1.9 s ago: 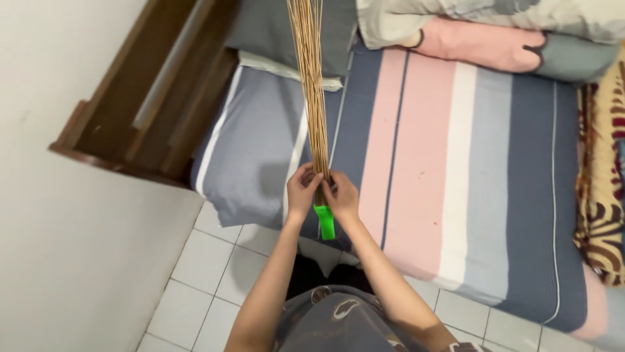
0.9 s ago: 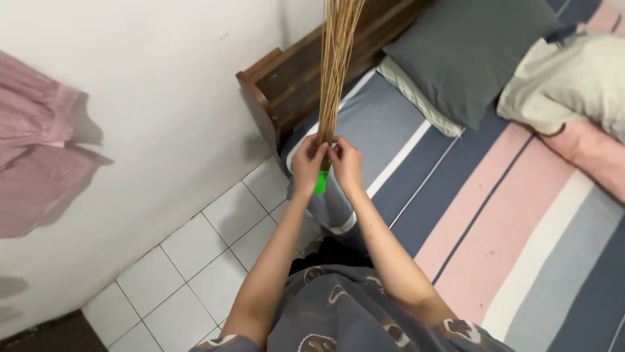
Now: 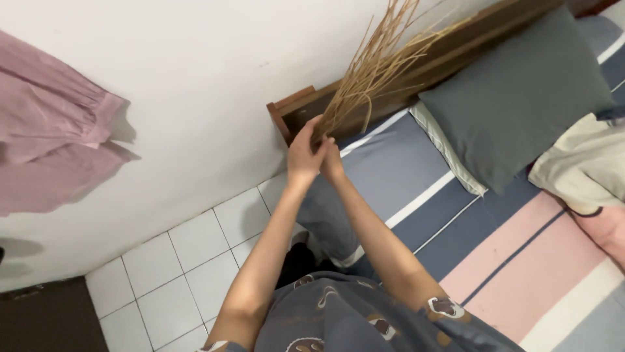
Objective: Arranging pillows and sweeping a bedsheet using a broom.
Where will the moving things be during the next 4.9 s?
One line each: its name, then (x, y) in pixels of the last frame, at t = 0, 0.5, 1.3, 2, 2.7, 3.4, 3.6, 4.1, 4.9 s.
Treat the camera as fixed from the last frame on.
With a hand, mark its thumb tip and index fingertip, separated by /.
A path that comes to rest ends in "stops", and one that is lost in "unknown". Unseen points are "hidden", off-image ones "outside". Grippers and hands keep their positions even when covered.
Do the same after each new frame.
stick broom with green handle: (356, 83) (329, 98) (321, 125) (304, 145) (307, 142) (295, 127) (295, 127) (295, 127) hidden
left hand: (330, 139)/(320, 116) (308, 121)/(303, 106) (315, 125)/(306, 115) (304, 129)/(301, 129) (288, 164)/(262, 143) (360, 208)/(369, 201) (394, 244)/(405, 236) outside/(471, 348) outside
right hand: (315, 144)/(314, 136) (304, 142)/(304, 134) (311, 164)/(312, 163) (306, 160)/(305, 157) (308, 156)/(316, 127) (369, 208)/(382, 185) (412, 253)/(428, 236) outside outside

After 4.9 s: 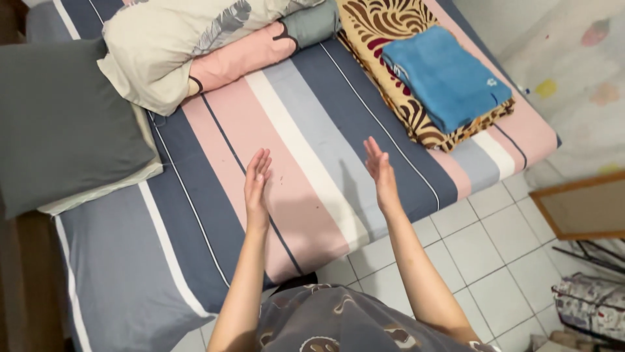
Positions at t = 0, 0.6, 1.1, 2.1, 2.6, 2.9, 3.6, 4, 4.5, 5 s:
left hand: (261, 174)/(260, 151) (280, 152)/(272, 133) (333, 151)/(315, 132) (314, 115)/(296, 89) (310, 108)/(292, 80) (307, 103)/(288, 74) (305, 82)/(283, 49) (298, 57)/(274, 19) (300, 71)/(280, 32) (297, 75)/(278, 36)
right hand: (388, 153)/(371, 138) (404, 115)/(385, 102) (427, 99)/(400, 89) (437, 54)/(408, 39) (434, 48)/(410, 30) (436, 42)/(410, 24) (438, 13)/outside outside outside outside

